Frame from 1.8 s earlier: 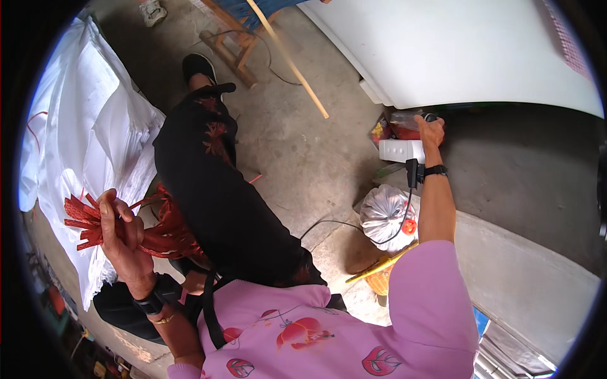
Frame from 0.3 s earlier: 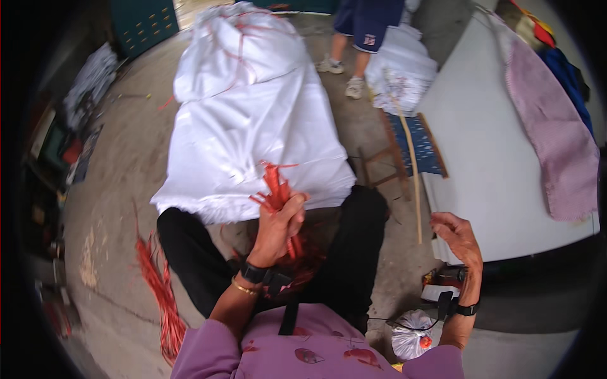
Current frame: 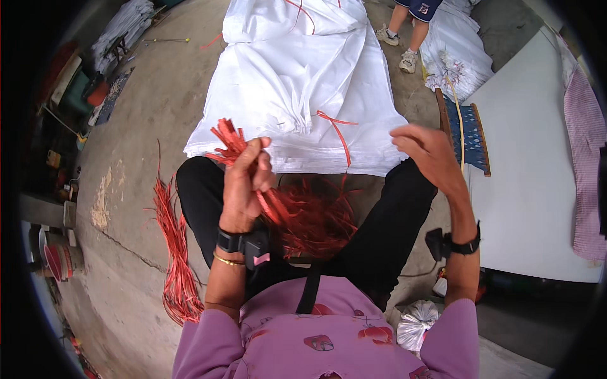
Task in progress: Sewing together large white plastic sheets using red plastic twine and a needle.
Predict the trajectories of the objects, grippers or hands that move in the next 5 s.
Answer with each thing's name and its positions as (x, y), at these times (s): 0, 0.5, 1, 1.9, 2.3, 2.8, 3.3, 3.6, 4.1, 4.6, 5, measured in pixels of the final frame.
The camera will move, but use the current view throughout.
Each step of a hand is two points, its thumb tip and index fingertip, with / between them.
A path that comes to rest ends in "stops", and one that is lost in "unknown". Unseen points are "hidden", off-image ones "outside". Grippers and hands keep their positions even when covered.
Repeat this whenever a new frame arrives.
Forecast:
bundle of red plastic twine: (280, 208) (284, 202) (297, 226) (261, 185) (290, 207) (294, 211) (299, 213) (305, 216) (308, 229) (309, 222) (312, 218)
white woven plastic sheet: (289, 81) (277, 89) (270, 87) (265, 79) (277, 77) (272, 77) (267, 74) (268, 75) (270, 77) (273, 80) (266, 81)
single red twine strand: (343, 142) (341, 174) (346, 163) (351, 150) (352, 151) (349, 153) (345, 145) stops
left hand: (257, 141)/(271, 141) (271, 130)/(273, 128) (310, 119)/(307, 121) (302, 115)/(294, 94) (276, 102)/(272, 96) (299, 99)/(300, 89) (303, 106)/(295, 85) (301, 109)/(292, 94) (311, 123)/(302, 111) (301, 111)/(293, 106) (314, 107)/(310, 104)
right hand: (406, 140)/(401, 135) (332, 120)/(330, 115) (329, 118)/(332, 119) (327, 106)/(320, 110) (325, 105)/(321, 108) (292, 92)/(318, 110) (288, 72)/(316, 95) (299, 67)/(314, 79) (296, 78)/(316, 88) (304, 69)/(323, 81) (298, 73)/(323, 80)

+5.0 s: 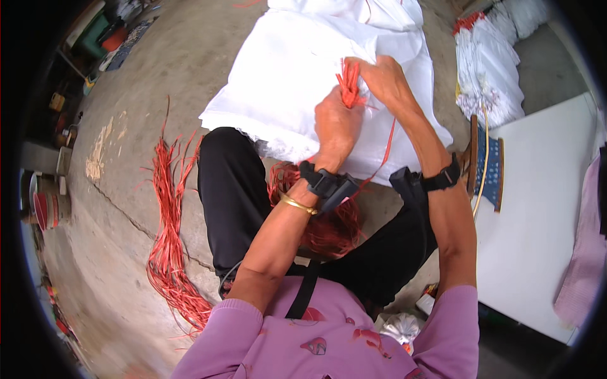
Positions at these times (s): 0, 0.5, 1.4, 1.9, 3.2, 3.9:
bundle of red plastic twine: (330, 220) (326, 216) (324, 208) (324, 211) (310, 164) (311, 150)
long metal needle: hidden (346, 77) (346, 71) (346, 68) hidden (330, 78)
white woven plastic sheet: (318, 62) (320, 55) (329, 60) (323, 53) (336, 25) (345, 29)
single red twine strand: (387, 152) (388, 158) (398, 160) (397, 161) (372, 182) (385, 114)
left hand: (359, 102)/(354, 98) (326, 97)/(326, 88) (327, 94)/(327, 84) (351, 92)/(340, 93) (331, 65)/(331, 62) (331, 57)/(332, 54)
right hand: (353, 62)/(374, 76) (360, 75)/(375, 84) (366, 88)/(392, 81) (364, 65)/(396, 69) (350, 62)/(352, 57) (342, 92)/(342, 90)

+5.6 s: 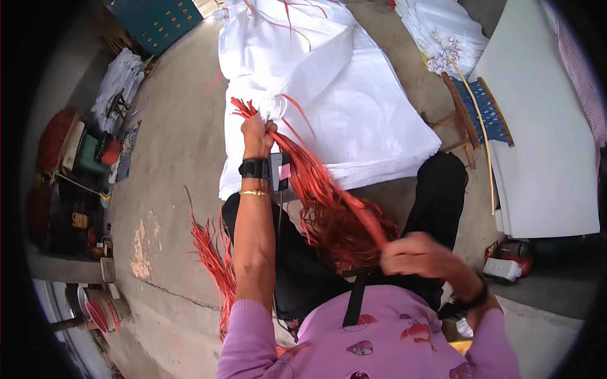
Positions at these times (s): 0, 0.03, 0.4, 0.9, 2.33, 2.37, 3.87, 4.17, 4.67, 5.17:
bundle of red plastic twine: (318, 188) (318, 189) (303, 187) (315, 191) (306, 185) (307, 183) (318, 195) (317, 189) (295, 184) (323, 182)
long metal needle: (267, 117) (269, 117) hidden hidden hidden hidden hidden (267, 103) (364, 166) hidden
white woven plastic sheet: (289, 76) (293, 75) (292, 64) (300, 67) (216, 26) (211, 28) (284, 58) stops
thin bamboo stick: (484, 133) (484, 133) (484, 133) (493, 125) (359, 23) (361, 20) (477, 115) stops
single red twine strand: (346, 197) (359, 190) (391, 175) (363, 179) hidden hidden hidden hidden hidden hidden
single red twine strand: hidden hidden hidden hidden hidden hidden hidden hidden (331, 123) (315, 141)
left hand: (269, 108)/(271, 108) (267, 108)/(269, 108) (261, 119)/(259, 120) (265, 106)/(267, 109) (289, 103)/(293, 102) (289, 103)/(294, 102) (293, 102)/(302, 103) (280, 102)/(288, 103) (234, 110)/(240, 109) (294, 108)/(306, 106)
right hand: (394, 255)/(395, 262) (426, 263)/(425, 271) (504, 248)/(499, 241) (501, 186)/(505, 188) (448, 104)/(439, 79) (452, 101)/(443, 73) (486, 116)/(484, 117) (316, 151)/(323, 155) (338, 130)/(343, 141) (330, 150)/(336, 163)

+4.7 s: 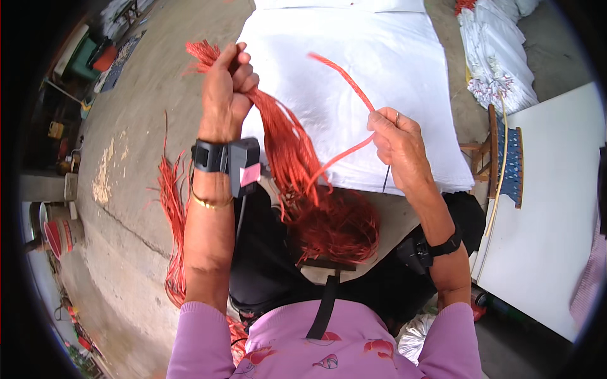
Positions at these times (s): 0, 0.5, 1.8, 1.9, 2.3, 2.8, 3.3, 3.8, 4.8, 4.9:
bundle of red plastic twine: (292, 161) (328, 172) (330, 182) (330, 183) (327, 186) (331, 191) (351, 184) (341, 213) (352, 219) (353, 219)
long metal needle: (387, 176) hidden (397, 112) (398, 112) (393, 116) (417, 111) (442, 107) (412, 156) (441, 107) (436, 130)
white woven plastic sheet: (346, 90) (346, 90) (346, 90) (346, 90) (346, 90) (346, 90) (346, 90) (346, 90) (381, 94) (386, 95)
single red twine strand: (368, 106) (338, 119) (350, 159) (351, 163) (348, 164) (348, 162) (389, 165) (395, 191) (411, 189) (413, 195)
left hand: (247, 42)/(256, 44) (328, 67)/(342, 71) unknown
right hand: (373, 119)/(373, 135) (353, 140)/(352, 156) (398, 115)/(407, 94) (399, 115)/(409, 93) (395, 119)/(403, 94) (369, 138)/(375, 108) (428, 107)/(404, 111) (426, 158)/(440, 165) (444, 128)/(455, 134) (422, 136)/(439, 137)

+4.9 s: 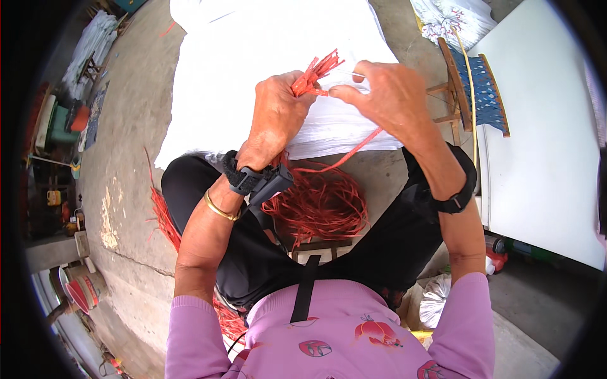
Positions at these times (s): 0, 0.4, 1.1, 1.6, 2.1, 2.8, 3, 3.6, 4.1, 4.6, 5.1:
bundle of red plastic twine: (303, 189) (295, 186) (330, 205) (329, 174) (332, 188) (317, 206) (269, 182) (298, 204) (285, 205) (286, 205) (293, 212)
long metal needle: (358, 75) (360, 65) (361, 46) (321, 66) (340, 80) (333, 90) (292, 79) (300, 97) (276, 80) (280, 77) (250, 92)
white woven plastic sheet: (280, 62) (289, 59) (274, 57) (271, 61) (272, 69) (270, 71) (263, 74) (252, 72) stops
single red twine strand: (358, 148) (366, 137) (369, 157) (363, 149) (358, 152) (345, 152) (372, 167) (364, 146) (352, 151) (354, 144) (345, 138)
left hand: (316, 93)/(316, 89) (297, 77)/(298, 74) (329, 59)/(332, 69) (324, 86)/(319, 92) (311, 79)/(304, 76) (287, 99)/(283, 89) (318, 100)/(321, 90) (253, 112)/(247, 103) (234, 124)/(226, 107) (236, 126)/(227, 111) (264, 107)/(262, 101)
right hand: (342, 86)/(367, 81) (417, 64)/(424, 61) (384, 73)/(388, 63) (339, 93)/(340, 88) (364, 84)/(381, 96) (355, 85)/(379, 96) (330, 82)/(339, 96) (324, 91)/(344, 91) (298, 75)/(315, 89) (300, 74)/(319, 85) (278, 84)/(294, 96)

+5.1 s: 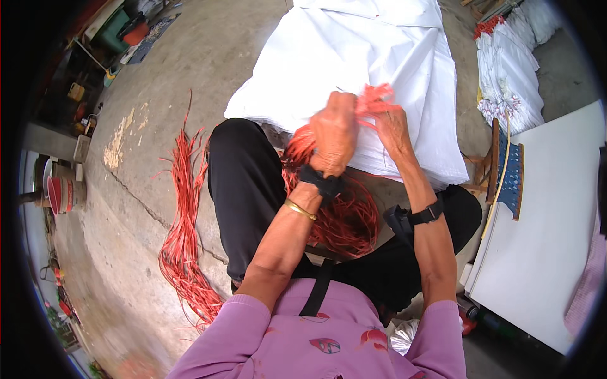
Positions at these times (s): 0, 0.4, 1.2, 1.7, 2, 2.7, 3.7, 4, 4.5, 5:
bundle of red plastic twine: (337, 208) (328, 199) (334, 194) (349, 214) (343, 198) (349, 204) (356, 207) (353, 208) (343, 199) (337, 189)
long metal needle: (341, 90) (350, 79) (336, 85) (344, 80) (349, 76) hidden hidden (361, 91) hidden hidden
single red twine strand: (405, 167) (402, 161) (390, 165) (394, 176) (391, 168) (378, 164) (390, 151) (388, 160) (380, 162) (390, 163)
left hand: (353, 110)/(357, 104) (303, 101)/(301, 88) (299, 100)/(298, 91) (360, 99)/(363, 88) (352, 113)/(341, 96) (319, 100)/(319, 92) (358, 102)/(355, 96) (344, 100)/(342, 92) (340, 93)/(343, 84) (375, 98)/(386, 83)
right hand: (371, 97)/(374, 113) (374, 81)/(373, 97) (359, 89)/(377, 108) (365, 91)/(374, 107) (368, 83)/(383, 105) (372, 99)/(396, 116) (385, 83)/(402, 100) (384, 95)/(408, 110) (384, 106)/(410, 113) (397, 75)/(398, 85)

